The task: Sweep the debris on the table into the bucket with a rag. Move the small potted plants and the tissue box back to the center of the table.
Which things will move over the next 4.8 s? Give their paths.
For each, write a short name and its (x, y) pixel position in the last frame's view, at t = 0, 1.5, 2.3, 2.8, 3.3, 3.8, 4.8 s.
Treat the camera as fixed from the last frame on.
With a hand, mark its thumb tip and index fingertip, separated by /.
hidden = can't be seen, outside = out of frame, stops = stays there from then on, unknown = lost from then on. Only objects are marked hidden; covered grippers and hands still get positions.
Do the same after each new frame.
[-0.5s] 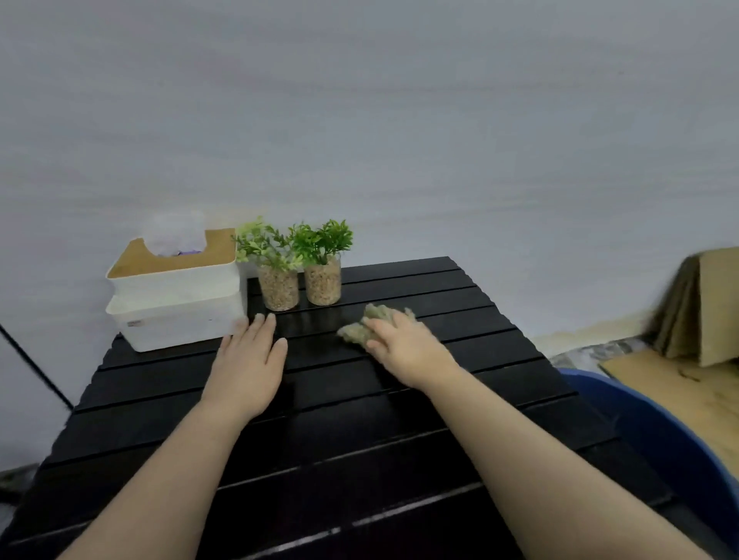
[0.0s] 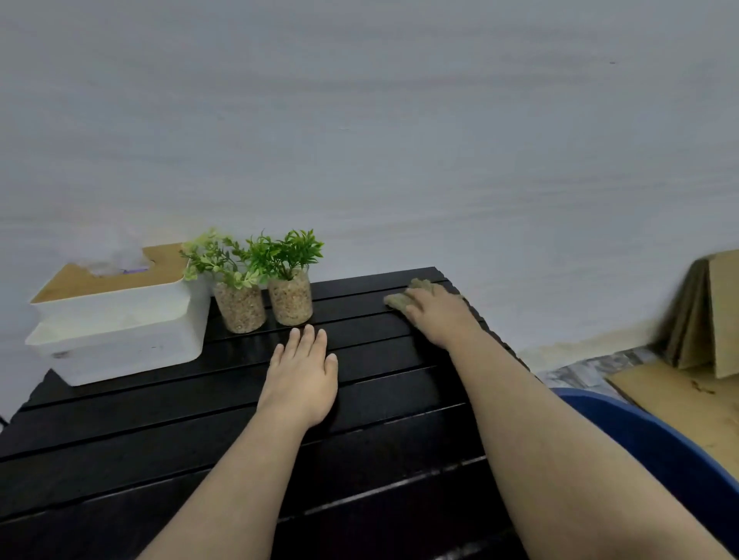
olive-green rag: (410, 297) outside hidden hidden hidden hidden hidden
small potted plant with pale green leaves: (236, 290) (236, 290) (229, 284) (257, 282) (372, 262) stops
small potted plant with dark green leaves: (290, 279) (290, 279) (287, 276) (360, 271) (435, 257) (425, 253) (425, 253)
white tissue box with wooden lid: (121, 315) (121, 315) (121, 315) (121, 315) (121, 315) (121, 315) (241, 322)
left hand: (330, 350)/(319, 321) outside (252, 300)/(215, 283) (282, 299)/(235, 279) (395, 277)/(365, 266) (275, 335)/(278, 327) (136, 297)/(164, 286)
right hand: (406, 304)/(408, 291) outside (277, 290)/(317, 270) (340, 291)/(364, 280) (415, 279)/(434, 270) (353, 319)/(365, 310) (264, 280)/(270, 264)

